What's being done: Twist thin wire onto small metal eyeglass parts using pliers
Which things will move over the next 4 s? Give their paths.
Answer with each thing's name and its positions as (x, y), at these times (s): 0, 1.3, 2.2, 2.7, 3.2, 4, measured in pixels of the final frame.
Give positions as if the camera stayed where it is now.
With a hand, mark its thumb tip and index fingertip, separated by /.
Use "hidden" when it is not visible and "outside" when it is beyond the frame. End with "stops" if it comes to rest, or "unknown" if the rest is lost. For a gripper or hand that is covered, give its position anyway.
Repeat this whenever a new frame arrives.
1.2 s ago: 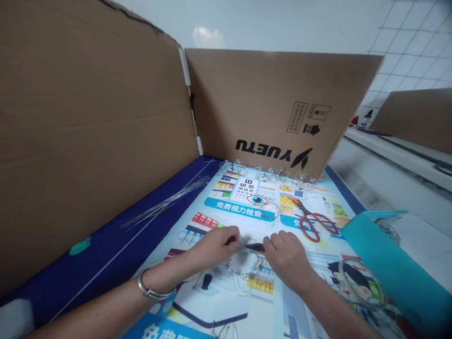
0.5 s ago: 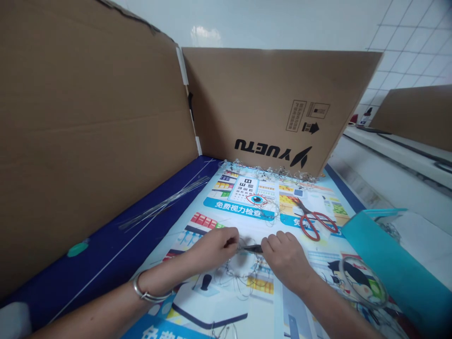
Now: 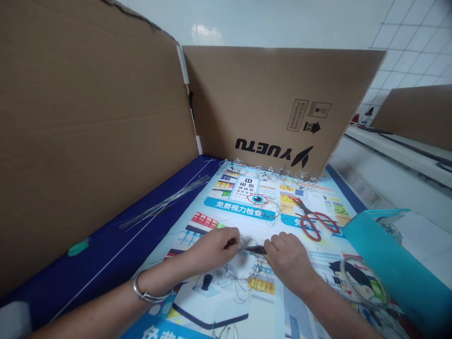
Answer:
left hand: (233, 246)/(235, 250) (238, 242)/(241, 248) (239, 243)/(240, 248) (238, 243)/(237, 250) (243, 246)/(241, 251) (243, 241)/(239, 245)

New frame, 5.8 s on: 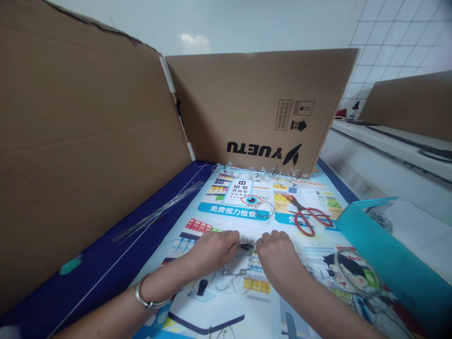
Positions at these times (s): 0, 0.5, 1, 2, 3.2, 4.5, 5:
needle-nose pliers: (249, 247) (250, 247) (250, 247) (249, 248) (260, 243) (245, 250) (245, 251)
looped wire ring with small metal parts: (233, 266) (233, 268) (233, 268) (233, 270) (230, 272) (230, 279) (229, 280)
left hand: (233, 242)/(234, 246) (232, 244)/(233, 248) (232, 243)/(231, 248) (231, 242)/(234, 246) (228, 245)/(231, 247) (229, 251)/(234, 253) (229, 251)/(233, 253)
right hand: (267, 249)/(264, 251) (268, 250)/(265, 252) (268, 250)/(264, 252) (267, 252)/(263, 253) (273, 244)/(272, 248) (257, 247)/(259, 253) (258, 248)/(260, 253)

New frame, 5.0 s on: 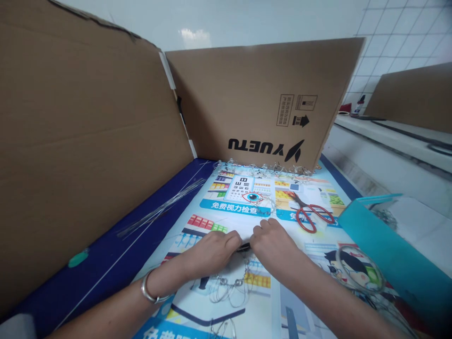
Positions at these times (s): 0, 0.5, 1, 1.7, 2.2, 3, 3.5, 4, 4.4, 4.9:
left hand: (229, 247)/(234, 249) (230, 247)/(233, 249) (228, 250)/(233, 251) (232, 246)/(233, 249) (228, 246)/(231, 249) (228, 247)/(231, 249) (227, 252)/(231, 256) (225, 254)/(231, 258) stops
right hand: (259, 244)/(260, 249) (261, 245)/(261, 251) (260, 249)/(259, 254) (261, 250)/(260, 256) (259, 252)/(258, 256) (261, 254)/(259, 258) stops

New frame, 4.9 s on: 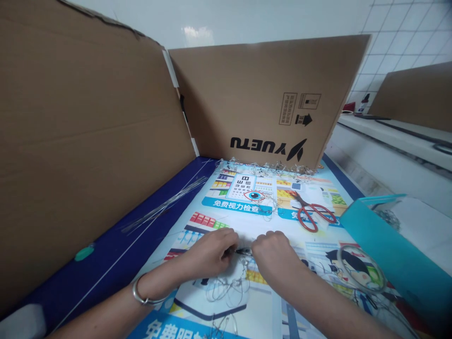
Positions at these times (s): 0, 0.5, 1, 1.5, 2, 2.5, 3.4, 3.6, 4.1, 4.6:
needle-nose pliers: (246, 251) (246, 252) (245, 253) (245, 252) (244, 253) (245, 251) (249, 283) (249, 273) (255, 270) (255, 270)
looped wire ring with small metal parts: (228, 276) (227, 276) (227, 275) (227, 275) (228, 276) (229, 276) (223, 286) (224, 288) (230, 284) (231, 284)
left hand: (225, 253)/(233, 252) (227, 252)/(236, 253) (229, 247)/(233, 253) (227, 248)/(232, 254) (225, 249)/(232, 257) (229, 250)/(232, 257) (232, 245)/(232, 250) (231, 244)/(232, 250) (240, 253)/(237, 260) (242, 259)/(240, 263)
right hand: (263, 251)/(261, 258) (262, 251)/(260, 258) (263, 252)/(260, 257) (261, 253)/(259, 256) (262, 253)/(259, 256) (262, 252)/(260, 256) (265, 283)/(264, 284) (266, 277)/(263, 276) (273, 272)/(269, 273) (273, 271)/(270, 272)

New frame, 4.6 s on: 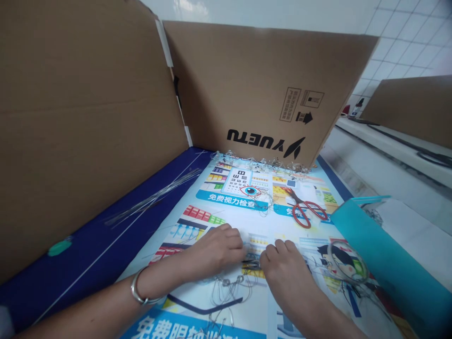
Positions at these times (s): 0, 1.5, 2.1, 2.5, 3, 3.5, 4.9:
needle-nose pliers: (254, 265) (254, 265) (250, 259) (246, 257) stops
left hand: (242, 254)/(240, 259) (237, 255)/(234, 262) (232, 251)/(232, 256) (229, 251)/(231, 255) (223, 249)/(227, 256) (222, 248)/(227, 253) (228, 251)/(233, 255)
right hand: (271, 266)/(268, 267) (271, 262)/(269, 265) (266, 263)/(264, 263) (264, 259)/(260, 261) (265, 259)/(261, 262) (265, 258)/(261, 262) (263, 254)/(260, 258)

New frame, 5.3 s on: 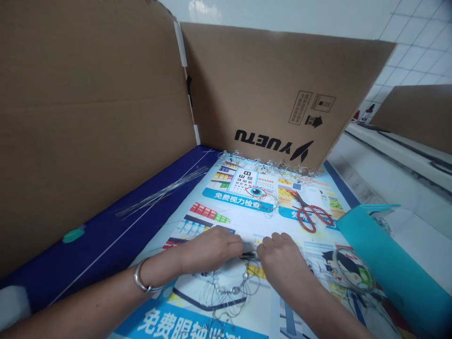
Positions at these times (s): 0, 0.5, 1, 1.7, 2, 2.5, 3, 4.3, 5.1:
needle-nose pliers: (251, 255) (251, 255) (252, 254) (253, 256) (253, 255) (253, 256) (253, 258) (253, 258) (261, 243)
looped wire ring with small metal parts: (229, 281) (229, 280) (230, 277) (227, 277) (226, 278) (227, 279) (230, 283) (234, 283) (231, 269)
right hand: (268, 256)/(266, 261) (269, 256)/(266, 261) (271, 258)/(267, 262) (271, 258)/(268, 262) (271, 257)/(268, 261) (272, 259)/(269, 262) (271, 262)/(267, 263) (273, 264)/(268, 265) (264, 246)/(267, 250)

